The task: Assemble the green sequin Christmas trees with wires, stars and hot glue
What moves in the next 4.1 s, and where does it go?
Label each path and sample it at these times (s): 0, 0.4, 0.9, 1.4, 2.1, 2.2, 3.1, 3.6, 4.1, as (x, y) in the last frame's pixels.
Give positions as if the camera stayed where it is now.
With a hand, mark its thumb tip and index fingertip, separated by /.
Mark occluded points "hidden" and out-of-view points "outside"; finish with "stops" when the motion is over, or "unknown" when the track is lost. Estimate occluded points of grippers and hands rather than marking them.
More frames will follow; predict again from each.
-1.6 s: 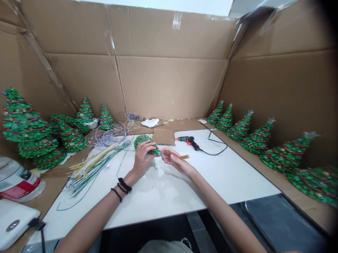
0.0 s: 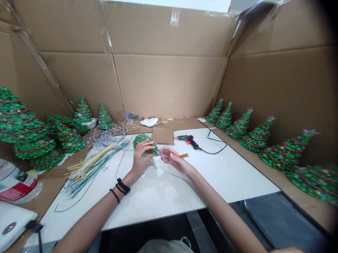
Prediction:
wooden-handled awl: (184, 156) (184, 156) (184, 156) (186, 152) (181, 142) (183, 143) (164, 148) (163, 151) (162, 152)
right hand: (170, 154)/(160, 152) (170, 154)/(161, 152) (170, 153)/(161, 153) (175, 145)/(166, 150) (168, 133)/(165, 149) (168, 134)/(166, 149) (153, 151)/(158, 152) (154, 158)/(152, 153) (153, 158)/(154, 153)

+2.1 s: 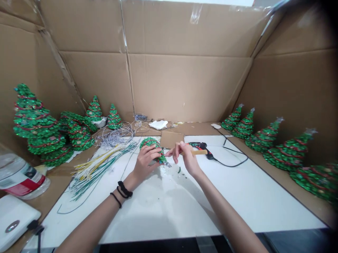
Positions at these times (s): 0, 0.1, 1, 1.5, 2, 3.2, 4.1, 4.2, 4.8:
wooden-handled awl: (199, 153) (200, 153) (176, 156) (174, 159) (173, 160) (170, 159) (176, 156) stops
left hand: (162, 162)/(162, 157) (162, 162)/(162, 157) (166, 165)/(161, 156) (168, 166)/(167, 158) (167, 167)/(167, 159) (166, 166)/(167, 158) (160, 157)/(156, 155) stops
right hand: (183, 141)/(177, 158) (183, 141)/(178, 159) (163, 158)/(168, 160) (163, 166)/(161, 159) (163, 165)/(163, 160) (162, 165)/(164, 159) (164, 152)/(165, 157) stops

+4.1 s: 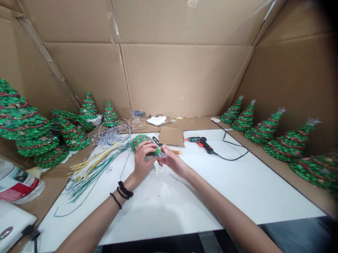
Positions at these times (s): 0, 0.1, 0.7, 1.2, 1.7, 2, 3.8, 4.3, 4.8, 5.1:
green sequin Christmas tree with star: (146, 147) (146, 147) (146, 147) (147, 148) (150, 151) (153, 149) (147, 146) (147, 146) (146, 146) (149, 145)
wooden-handled awl: (176, 153) (176, 152) (176, 154) (176, 153) (181, 146) (179, 147) hidden hidden (200, 195) (199, 147)
left hand: (159, 154)/(155, 152) (159, 154)/(155, 151) (158, 155)/(154, 151) (160, 157)/(154, 146) (167, 168)/(168, 154) (166, 163)/(167, 156) (160, 155)/(156, 150) (162, 157)/(157, 150) (165, 150)/(164, 142) (166, 135)/(161, 134)
right hand: (163, 149)/(164, 153) (164, 149)/(164, 154) (163, 150)/(164, 154) (162, 150)/(164, 154) (172, 141)/(172, 149) (173, 143)/(170, 143) unknown

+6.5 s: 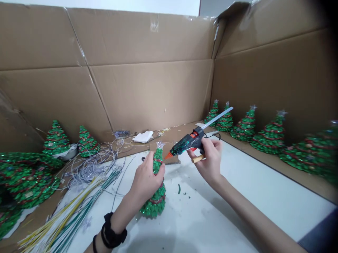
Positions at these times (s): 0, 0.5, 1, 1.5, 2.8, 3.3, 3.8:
green sequin Christmas tree with star: (154, 190) (156, 191) (157, 192) (157, 192) (152, 191) (146, 189) (126, 190)
wooden-handled awl: (199, 159) (197, 160) (197, 161) (197, 161) (202, 150) (197, 156) (192, 156)
black and orange hot glue gun: (190, 142) (187, 144) (188, 143) (188, 144) (197, 136) (192, 150) (191, 155)
left hand: (163, 164)/(161, 156) (166, 166)/(162, 158) (167, 167)/(163, 159) (167, 167)/(163, 159) (160, 167)/(157, 158) (156, 178)/(157, 159) (132, 171)/(135, 170)
right hand: (190, 148)/(194, 144) (189, 149)/(192, 144) (189, 150)/(193, 146) (191, 149)/(194, 150) (196, 143)/(200, 140) (196, 156)/(199, 154) (187, 154)/(186, 153)

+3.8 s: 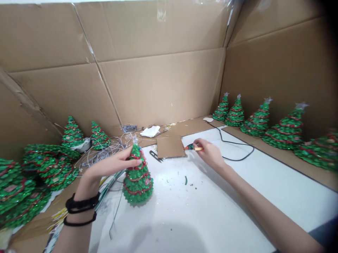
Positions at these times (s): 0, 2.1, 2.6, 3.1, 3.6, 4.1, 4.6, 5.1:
green sequin Christmas tree with star: (138, 178) hidden hidden (128, 185) (131, 182) stops
wooden-handled awl: (199, 149) (175, 182) stops
right hand: (194, 147)/(193, 146) (169, 158)/(163, 153) (164, 144)/(162, 145) (159, 140)/(158, 142) (165, 144)/(161, 146) stops

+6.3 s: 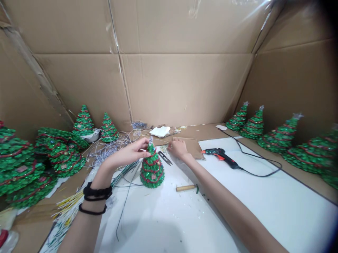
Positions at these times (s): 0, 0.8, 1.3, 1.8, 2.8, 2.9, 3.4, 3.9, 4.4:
green sequin Christmas tree with star: (152, 168) (153, 168) (157, 157) (152, 163) stops
left hand: (152, 155)/(155, 146) (162, 162)/(156, 149) (160, 144)/(159, 144) (169, 152)/(165, 153) (171, 155)/(165, 154) (171, 155)/(165, 154) (172, 155)/(164, 155) (171, 155)/(166, 155) (166, 161)/(164, 156)
right hand: (169, 147)/(170, 147) (168, 148)/(167, 149) (172, 141)/(174, 144) (170, 136)/(174, 139) (167, 144)/(173, 147) (167, 143)/(172, 147) (169, 143)/(171, 147) (169, 144)/(171, 147) (175, 136)/(174, 131)

